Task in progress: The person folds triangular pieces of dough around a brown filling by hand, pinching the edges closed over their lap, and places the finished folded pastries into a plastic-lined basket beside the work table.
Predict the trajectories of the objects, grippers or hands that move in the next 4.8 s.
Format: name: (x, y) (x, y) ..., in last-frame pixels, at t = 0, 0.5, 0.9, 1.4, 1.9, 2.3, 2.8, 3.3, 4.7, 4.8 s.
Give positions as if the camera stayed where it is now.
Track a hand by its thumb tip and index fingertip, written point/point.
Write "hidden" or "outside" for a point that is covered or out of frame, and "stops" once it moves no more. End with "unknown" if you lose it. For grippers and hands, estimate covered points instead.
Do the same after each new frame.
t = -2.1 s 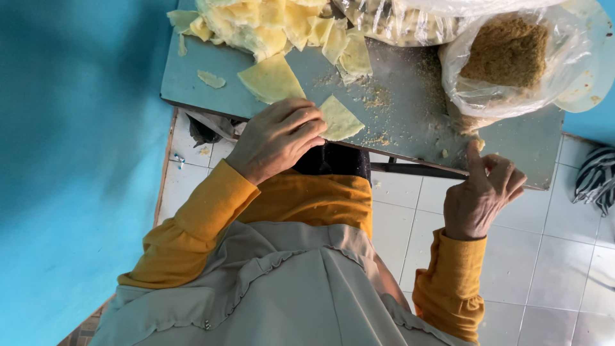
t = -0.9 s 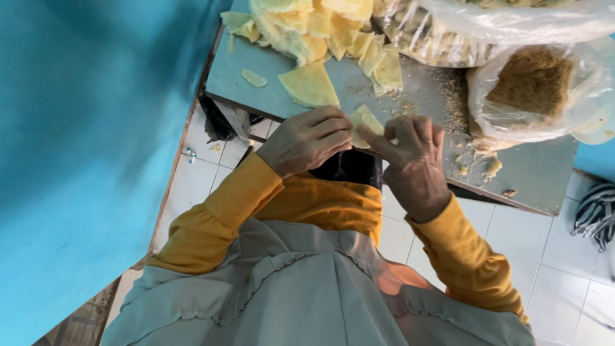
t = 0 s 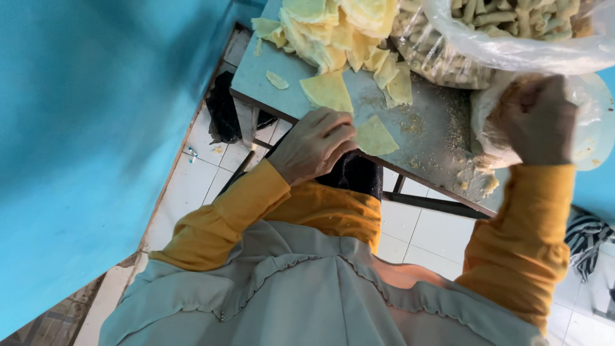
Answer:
triangular yellow dough wrapper: (375, 137) (369, 131) (371, 135) (373, 136) (371, 129) (371, 124) (367, 134) (369, 126) (361, 124) hidden
left hand: (356, 146)/(351, 135) (353, 139)/(345, 131) (356, 136)/(349, 132) (348, 159)/(368, 139) (358, 151)/(361, 144) (355, 144)/(363, 133) (354, 135)/(358, 128) (356, 135)/(354, 133) (336, 100)/(340, 64) (298, 78)/(309, 49)
right hand: (513, 97)/(527, 95) (369, 138)/(370, 133) (393, 142)/(401, 132) (400, 146)/(396, 120) (383, 143)/(385, 126) (371, 141)/(371, 104) (379, 129)/(381, 99) (381, 138)/(385, 112) (375, 130)/(379, 96) (444, 79)/(442, 73)

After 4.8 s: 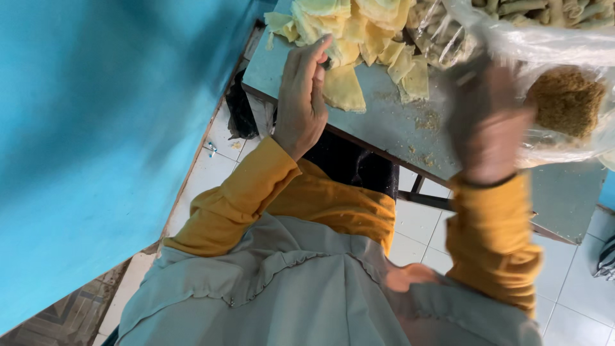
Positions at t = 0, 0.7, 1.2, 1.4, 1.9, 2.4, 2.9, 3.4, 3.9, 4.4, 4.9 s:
triangular yellow dough wrapper: (344, 88) (342, 80) (341, 80) (362, 73) (386, 125) (397, 139) stops
left hand: (316, 71)/(328, 40) (329, 96)/(339, 87) (339, 124)/(348, 100) (338, 124)/(344, 99) (367, 158)/(376, 133) (374, 154)/(382, 144) (375, 151)/(380, 140) stops
right hand: (472, 71)/(471, 64) (360, 85)/(363, 54) (360, 84)/(363, 62) (387, 71)/(394, 46) (405, 143)/(406, 125) (509, 214)/(493, 188) (483, 192)/(460, 164) (404, 150)/(397, 116) (407, 133)/(404, 115) (402, 155)/(401, 122) (425, 148)/(402, 129)

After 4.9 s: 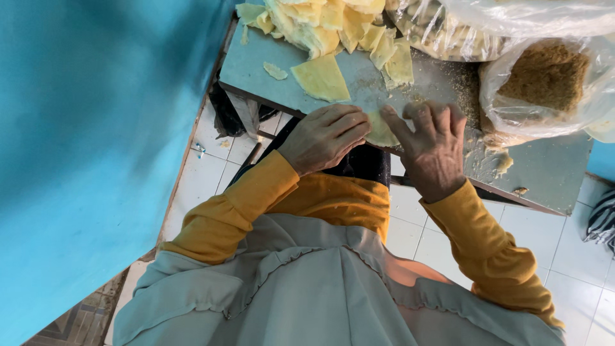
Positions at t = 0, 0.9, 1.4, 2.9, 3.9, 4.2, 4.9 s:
triangular yellow dough wrapper: (381, 130) (382, 128) (382, 128) (382, 124) (379, 122) (380, 120) (384, 116)
left hand: (363, 142)/(367, 127) (360, 142)/(367, 126) (361, 127)/(352, 113) (361, 145)/(374, 131) (368, 114)/(370, 106) (370, 116)/(373, 105) (365, 137)/(364, 119)
right hand: (413, 133)/(389, 116) (510, 60)/(525, 49) (478, 93)/(511, 74) (396, 138)/(405, 112) (390, 122)/(401, 91) (395, 118)/(400, 102) (383, 124)/(395, 103)

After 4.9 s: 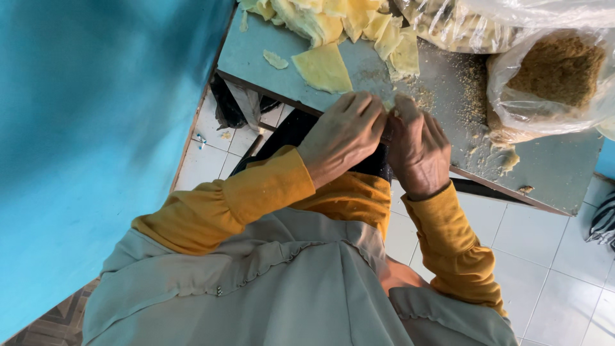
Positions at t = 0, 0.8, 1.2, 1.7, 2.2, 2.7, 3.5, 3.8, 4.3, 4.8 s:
triangular yellow dough wrapper: (323, 68) (323, 68) (321, 66) (361, 49) (381, 108) (384, 115) (381, 110) (386, 106) stops
left hand: (370, 131)/(369, 112) (301, 36)/(313, 9) (286, 41)/(297, 20) (329, 95)/(328, 82) (361, 138)/(364, 112) (361, 137)/(366, 120) stops
right hand: (389, 117)/(402, 96) (491, 39)/(511, 2) (336, 69)/(343, 32) (395, 40)/(403, 13) (407, 122)/(400, 101) (403, 115)/(385, 89) (402, 104)/(393, 79) (433, 89)/(421, 54) (435, 88)/(452, 28) (418, 74)/(416, 56)

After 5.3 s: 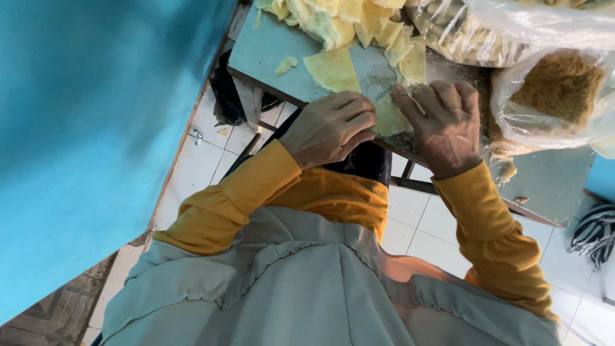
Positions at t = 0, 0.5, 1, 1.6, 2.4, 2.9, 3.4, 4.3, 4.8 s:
triangular yellow dough wrapper: (388, 116) (396, 112) (396, 112) (392, 110) (395, 111) (394, 109) (392, 109) (395, 101) (392, 115)
left hand: (372, 138)/(370, 123) (376, 124)/(373, 109) (379, 110)/(373, 98) (375, 113)/(368, 99) (375, 115)/(382, 109) (378, 127)/(398, 114) (375, 126)/(393, 115) (381, 121)/(390, 110) (378, 105)/(381, 103)
right hand: (401, 125)/(399, 94) (490, 125)/(466, 117) (509, 75)/(527, 69) (411, 105)/(420, 92) (420, 115)/(424, 95) (418, 121)/(418, 88) (401, 118)/(409, 90) (407, 98)/(410, 74) (401, 106)/(410, 76)

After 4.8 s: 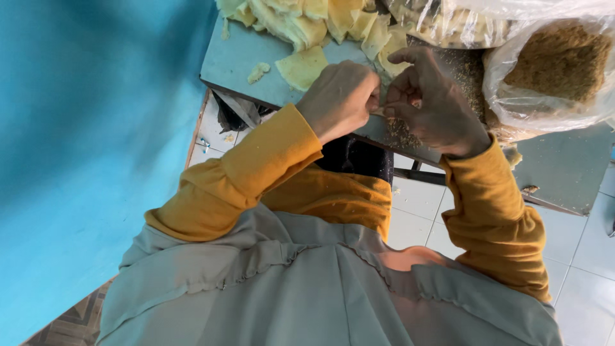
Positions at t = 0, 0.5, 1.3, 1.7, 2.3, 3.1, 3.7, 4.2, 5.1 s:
triangular yellow dough wrapper: (380, 110) (382, 99) hidden hidden (377, 77) hidden hidden hidden hidden
triangular yellow dough wrapper: (303, 68) (303, 68) (303, 68) (303, 68) (299, 63) (295, 56) (327, 53) (364, 84) (464, 92)
left hand: (366, 101)/(368, 99) (372, 103)/(370, 94) (363, 118)/(364, 107) (355, 116)/(344, 111) (343, 66)/(340, 23) (271, 36)/(286, 16) (319, 70)/(317, 66) (349, 90)/(356, 83) (310, 128)/(314, 119)
right hand: (388, 100)/(393, 67) (393, 101)/(397, 83) (389, 110)/(395, 77) (377, 125)/(388, 84) (389, 77)/(395, 29) (311, 74)/(305, 40) (340, 79)/(350, 48) (372, 97)/(391, 70) (462, 112)/(466, 89)

